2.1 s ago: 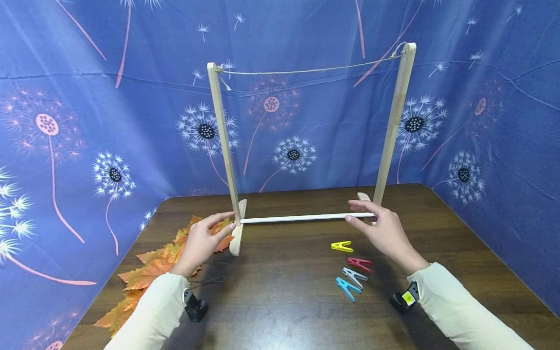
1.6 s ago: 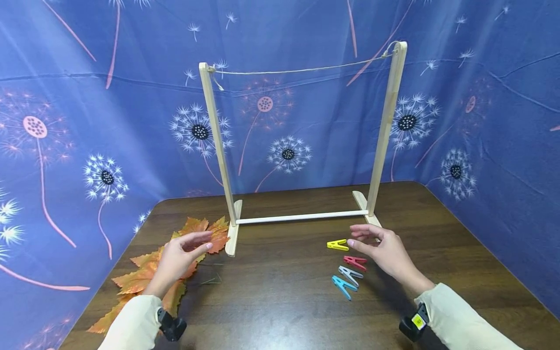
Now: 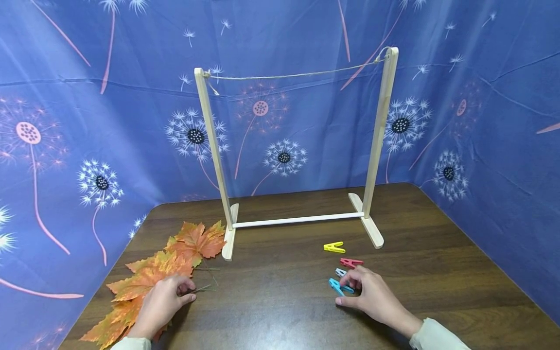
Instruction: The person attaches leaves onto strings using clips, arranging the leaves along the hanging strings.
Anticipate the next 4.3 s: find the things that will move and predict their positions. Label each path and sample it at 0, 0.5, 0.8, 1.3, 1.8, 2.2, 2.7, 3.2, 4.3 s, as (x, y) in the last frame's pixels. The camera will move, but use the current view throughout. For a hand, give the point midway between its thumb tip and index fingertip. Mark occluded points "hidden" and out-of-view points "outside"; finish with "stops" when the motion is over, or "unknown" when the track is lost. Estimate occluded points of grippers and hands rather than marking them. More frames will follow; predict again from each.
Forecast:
blue clothespin: (339, 287) (340, 286) (341, 287) (338, 272) (337, 253) (337, 251) (339, 248) (337, 222) (313, 140)
orange maple leaf: (116, 324) (119, 322) (120, 322) (120, 322) (148, 305) (155, 292) (162, 288) (175, 275) (237, 193)
left hand: (197, 298) (196, 300) (197, 300) (198, 299) (193, 277) (193, 267) (188, 249) (195, 221) (242, 149)
right hand: (344, 299) (347, 298) (348, 299) (344, 278) (345, 256) (345, 255) (347, 250) (345, 220) (320, 135)

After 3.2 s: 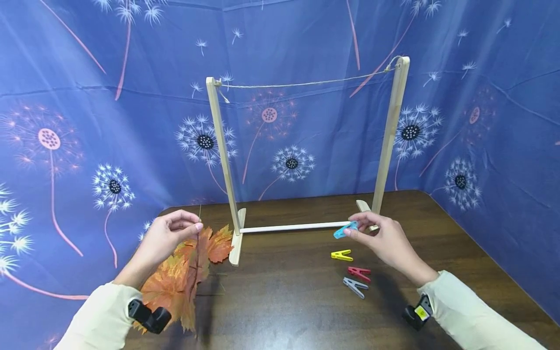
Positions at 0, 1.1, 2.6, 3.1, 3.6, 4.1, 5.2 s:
blue clothespin: (346, 230) (322, 147) (264, 78) (261, 84) (259, 86) (258, 85) (262, 98)
orange maple leaf: (185, 282) (247, 206) (264, 154) (266, 152) (264, 151) (262, 150) (261, 155)
left hand: (204, 226) (252, 155) (264, 106) (265, 105) (264, 104) (263, 104) (262, 110)
right hand: (354, 228) (329, 142) (270, 65) (269, 71) (267, 72) (267, 71) (271, 83)

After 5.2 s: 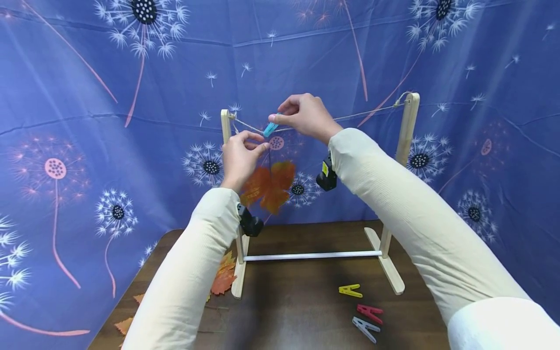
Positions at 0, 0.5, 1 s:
left hand: (270, 140) (265, 148) (260, 162)
right hand: (280, 113) (294, 117) (323, 145)

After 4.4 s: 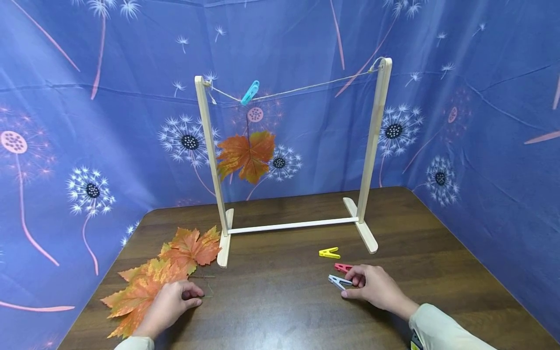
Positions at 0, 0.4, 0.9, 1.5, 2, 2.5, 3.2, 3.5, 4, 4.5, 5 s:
gray clothespin: (339, 282) (339, 281) (340, 268) (337, 242) (334, 230) (329, 217) (325, 187) (320, 170) (310, 144) (305, 108) (292, 88)
orange maple leaf: (135, 302) (136, 302) (149, 301) (173, 298) (189, 292) (205, 277) (229, 252) (240, 238) (262, 214) (273, 187) (281, 169)
left hand: (206, 304) (206, 303) (211, 284) (217, 267) (225, 250) (237, 232) (259, 210) (268, 195) (280, 167) (291, 140) (292, 118)
right hand: (350, 294) (350, 292) (350, 275) (347, 247) (343, 230) (339, 216) (333, 183) (328, 165) (317, 139) (313, 101) (301, 79)

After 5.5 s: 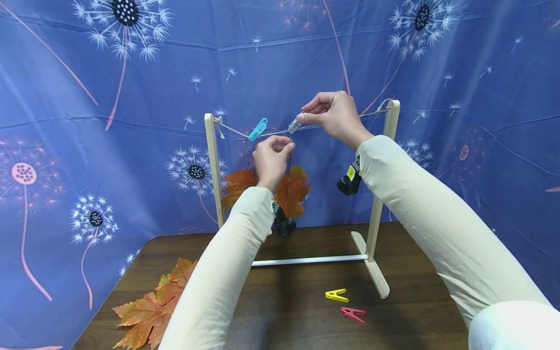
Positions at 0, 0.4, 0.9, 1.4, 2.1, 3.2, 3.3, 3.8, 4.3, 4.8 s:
orange maple leaf: (290, 192) (289, 188) (286, 188) (287, 195) (279, 196) stops
left hand: (298, 140) (296, 138) (296, 141) (295, 148) (287, 155) (236, 223) (230, 233) (211, 270) (208, 297) (208, 315)
right hand: (306, 113) (304, 115) (301, 117) (302, 124) (309, 124) (328, 196) (331, 206) (348, 239) (357, 272) (364, 298)

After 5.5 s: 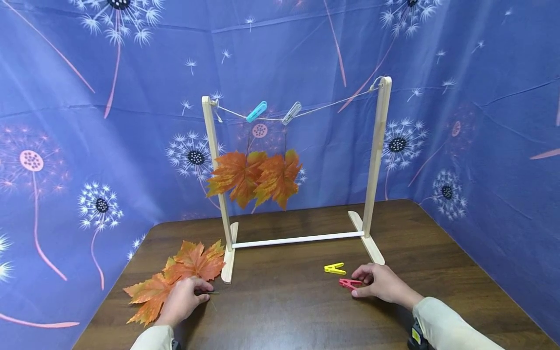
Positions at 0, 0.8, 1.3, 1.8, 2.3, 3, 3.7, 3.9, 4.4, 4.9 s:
red clothespin: (350, 284) (350, 279) (350, 257) (346, 239) (343, 214) (340, 185) (342, 142) (343, 130) (338, 109) (328, 98)
orange maple leaf: (153, 294) (153, 296) (174, 299) (179, 295) (209, 292) (256, 258) (299, 219) (306, 207) (314, 188) (324, 172)
left hand: (213, 298) (215, 289) (219, 273) (223, 252) (236, 227) (268, 204) (307, 166) (316, 156) (321, 135) (324, 122)
right hand: (360, 291) (361, 287) (358, 262) (355, 241) (353, 214) (349, 183) (352, 141) (351, 129) (349, 103) (337, 93)

